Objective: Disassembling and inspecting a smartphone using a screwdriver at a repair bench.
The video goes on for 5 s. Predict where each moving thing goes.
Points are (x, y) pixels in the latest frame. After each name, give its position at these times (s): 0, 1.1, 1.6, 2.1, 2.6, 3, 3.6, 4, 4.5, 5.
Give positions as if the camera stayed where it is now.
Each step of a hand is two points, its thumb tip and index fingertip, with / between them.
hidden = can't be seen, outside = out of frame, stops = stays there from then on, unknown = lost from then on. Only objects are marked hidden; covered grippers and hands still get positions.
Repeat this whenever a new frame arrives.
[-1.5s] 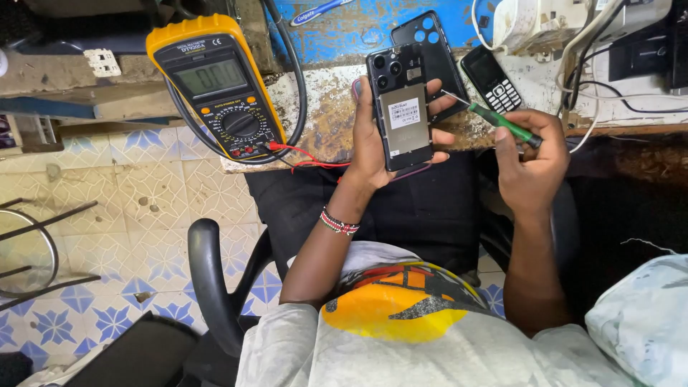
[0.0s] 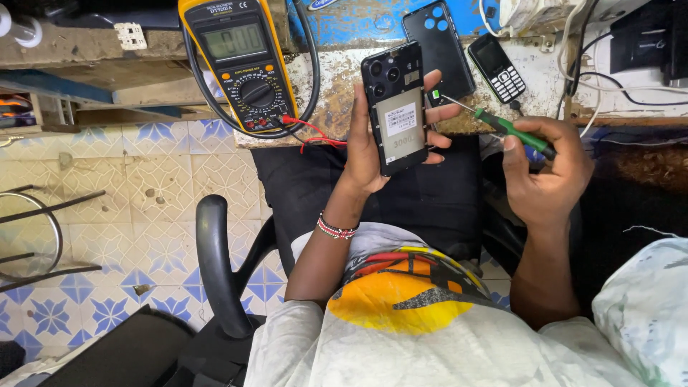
black smartphone with exposed battery: (397, 109) (334, 144) (336, 148) (337, 148) (336, 148) (334, 146) (326, 143) (329, 142) (334, 142) (337, 142)
green-handled screwdriver: (500, 125) (489, 167) (488, 174) (490, 174) (468, 187) (451, 197) (425, 200) (412, 199) (407, 197) (404, 196)
left hand: (355, 89)/(438, 76) (296, 138)/(366, 113) (298, 141)/(369, 121) (299, 142)/(368, 121) (299, 143)/(367, 121) (292, 145)/(362, 114) (283, 140)/(363, 111) (289, 140)/(365, 111) (297, 141)/(367, 111) (300, 146)/(368, 112)
right hand: (512, 138)/(521, 128) (508, 185)/(502, 166) (504, 187)/(498, 170) (503, 187)/(500, 172) (480, 198)/(481, 186) (467, 207)/(462, 196) (441, 204)/(445, 199) (429, 204)/(427, 203) (425, 204)/(422, 201) (423, 203)/(420, 199)

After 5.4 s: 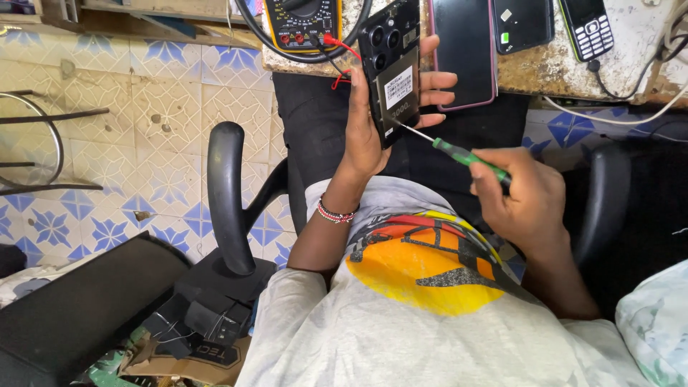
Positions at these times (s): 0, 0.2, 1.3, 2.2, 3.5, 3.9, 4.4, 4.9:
black smartphone with exposed battery: (391, 72) (394, 71) (391, 67) (392, 74) (408, 87) (409, 91) (400, 80) (403, 82)
green-handled screwdriver: (455, 153) (454, 151) (450, 148) (556, 60) (536, 108) (533, 114) (499, 148) (494, 145)
left hand: (351, 75)/(432, 42) (354, 72)/(432, 41) (354, 70)/(428, 40) (353, 68)/(440, 57) (361, 74)/(467, 73) (367, 80)/(464, 75) (359, 72)/(449, 58) (363, 79)/(448, 56)
right hand: (477, 166)/(481, 153) (470, 173)/(480, 153) (464, 171)/(475, 145) (564, 64)/(569, 58) (565, 104)/(558, 109) (550, 119)/(557, 113) (516, 150)/(519, 150) (511, 146)/(513, 145)

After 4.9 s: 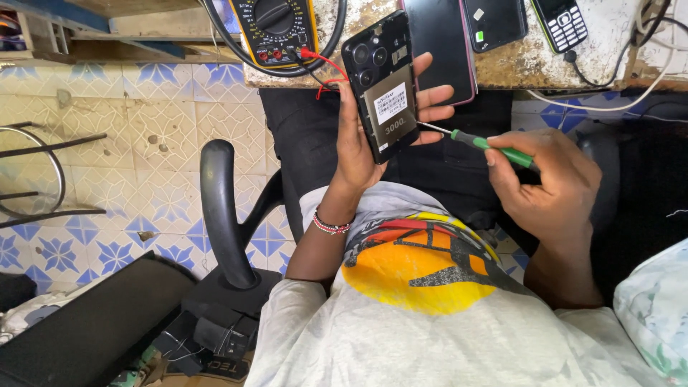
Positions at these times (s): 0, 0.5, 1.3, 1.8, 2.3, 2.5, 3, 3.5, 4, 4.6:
black smartphone with exposed battery: (382, 88) (379, 88) (382, 88) (377, 83) (378, 85) (380, 85) (455, 44) (469, 31) stops
green-handled screwdriver: (477, 143) (465, 140) (471, 138) (469, 133) (535, 70) (538, 67) (546, 58) (563, 50) (566, 55) (571, 58)
left hand: (341, 90)/(425, 60) (341, 98)/(419, 61) (344, 98)/(421, 61) (340, 85)/(417, 56) (341, 82)/(419, 62) (346, 81)/(422, 64) (420, 14)/(493, 23) (435, 3)/(507, 13) (429, 1)/(515, 11) (426, 5)/(514, 11)
right hand: (494, 143)/(496, 142) (496, 144)/(487, 155) (482, 153)/(497, 126) (484, 133)/(485, 133) (540, 78)/(552, 69) (542, 77)/(555, 65) (556, 61)/(562, 56) (574, 56)/(580, 53) (583, 55)/(581, 58) (585, 62)/(588, 62)

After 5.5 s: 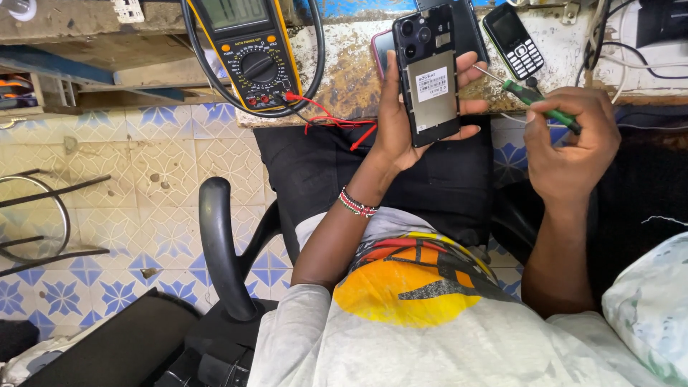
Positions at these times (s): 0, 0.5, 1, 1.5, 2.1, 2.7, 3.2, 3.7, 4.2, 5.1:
black smartphone with exposed battery: (428, 75) (423, 75) (432, 80) (404, 87) (413, 89) (411, 80) (407, 82) (406, 91) (392, 95) (395, 99)
green-handled screwdriver: (527, 96) (526, 97) (520, 105) (469, 152) (459, 154) (461, 150) (460, 152) (454, 155) (500, 117) (506, 106)
left hand: (390, 57)/(472, 56) (382, 59)/(473, 57) (394, 66)/(472, 60) (364, 70)/(445, 56) (383, 80)/(436, 59) (382, 73)/(435, 54) (382, 74)/(433, 59) (380, 81)/(433, 63) (365, 81)/(422, 63) (354, 87)/(442, 78)
right hand: (535, 108)/(538, 107) (538, 115)/(536, 113) (531, 113)/(533, 116) (488, 156)/(487, 157) (479, 156)/(475, 160) (470, 174)/(491, 133) (472, 168)/(479, 139) (469, 167)/(468, 149) (508, 121)/(515, 114) (524, 102)/(523, 104)

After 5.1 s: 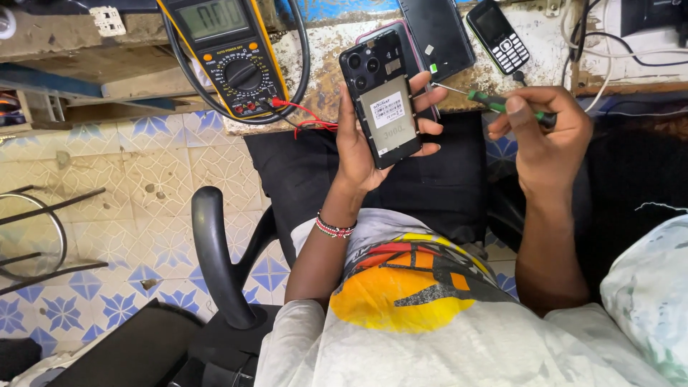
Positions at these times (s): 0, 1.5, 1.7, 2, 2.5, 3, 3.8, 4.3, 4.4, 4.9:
black smartphone with exposed battery: (381, 100) (382, 102) (383, 103) (382, 103) (383, 103) (385, 103) (406, 107) stops
green-handled screwdriver: (492, 102) (499, 111) (499, 110) (500, 113) (499, 114) (493, 120) (492, 120) (489, 122) (489, 121) (483, 122)
left hand: (339, 90)/(427, 77) (337, 92)/(433, 80) (341, 94)/(436, 82) (338, 94)/(435, 82) (340, 95)/(435, 82) (345, 95)/(423, 66) (367, 102)/(432, 74) (371, 107)/(429, 81) stops
right hand: (509, 97)/(509, 100) (525, 104)/(515, 111) (525, 103)/(515, 113) (526, 108)/(518, 113) (518, 108)/(515, 112) (508, 131)/(519, 120) (515, 124)/(515, 125) (500, 138)/(516, 125) (528, 119)/(519, 158) (508, 126)/(509, 139)

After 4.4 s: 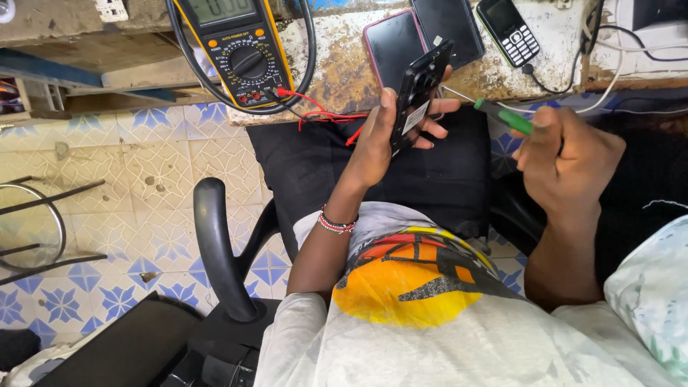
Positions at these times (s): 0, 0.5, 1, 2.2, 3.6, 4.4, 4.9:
black smartphone with exposed battery: (418, 100) (416, 100) (412, 100) (418, 83) (437, 67) (436, 70) (428, 69)
green-handled screwdriver: (501, 114) (495, 115) (496, 106) (509, 75) (529, 69) (527, 77) (529, 76)
left hand: (385, 97)/(443, 73) (386, 94)/(442, 76) (378, 86)/(438, 71) (380, 51)/(455, 48) (401, 35)/(481, 38) (400, 42)/(475, 39) (390, 37)/(478, 41)
right hand: (542, 112)/(530, 153) (521, 119)/(520, 133) (514, 107)/(515, 107) (535, 64)/(525, 76) (558, 57)/(543, 72) (541, 76)/(548, 77) (549, 68)/(547, 78)

